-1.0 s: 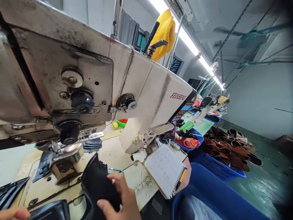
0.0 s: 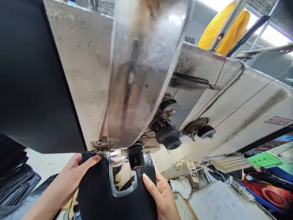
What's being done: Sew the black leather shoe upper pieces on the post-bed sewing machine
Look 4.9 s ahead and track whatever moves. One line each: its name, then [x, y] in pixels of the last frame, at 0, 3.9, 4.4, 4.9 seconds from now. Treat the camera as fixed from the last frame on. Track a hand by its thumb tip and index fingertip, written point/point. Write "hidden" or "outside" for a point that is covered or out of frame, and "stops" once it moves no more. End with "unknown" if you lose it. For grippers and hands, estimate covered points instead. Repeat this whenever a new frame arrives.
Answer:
black leather shoe upper: [118, 202] [112, 159] [111, 160] [95, 160]
left hand: [104, 155]/[97, 163] [106, 153]/[94, 166] [102, 151]/[95, 160] [96, 171]/[90, 159]
right hand: [144, 173]/[140, 161] [144, 167]/[145, 166] [145, 162]/[145, 159] [137, 156]/[140, 153]

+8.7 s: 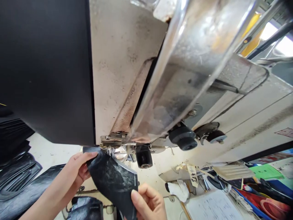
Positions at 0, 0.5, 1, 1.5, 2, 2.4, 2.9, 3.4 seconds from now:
black leather shoe upper: hidden hidden [107, 159] [111, 159] [111, 146] [114, 146] stops
black leather shoe upper: [87, 209] [87, 209] [87, 209] [87, 209] [87, 209] outside outside [118, 214]

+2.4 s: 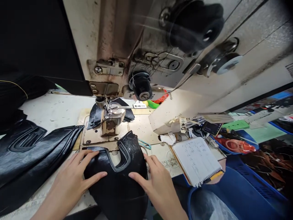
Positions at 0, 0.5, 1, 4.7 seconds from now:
black leather shoe upper: [119, 183] [116, 177] [124, 133] [103, 122]
left hand: [104, 171]/[97, 153] [104, 157]/[98, 144] [103, 116]/[104, 119] [110, 128]/[97, 148]

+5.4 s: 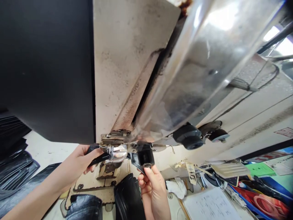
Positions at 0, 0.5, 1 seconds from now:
black leather shoe upper: [112, 154] [114, 154] [100, 150]
left hand: [107, 149]/[98, 159] [105, 148]/[98, 154] [93, 147]/[87, 136]
right hand: [144, 163]/[144, 164] [144, 161]/[145, 162] [133, 148]/[135, 146]

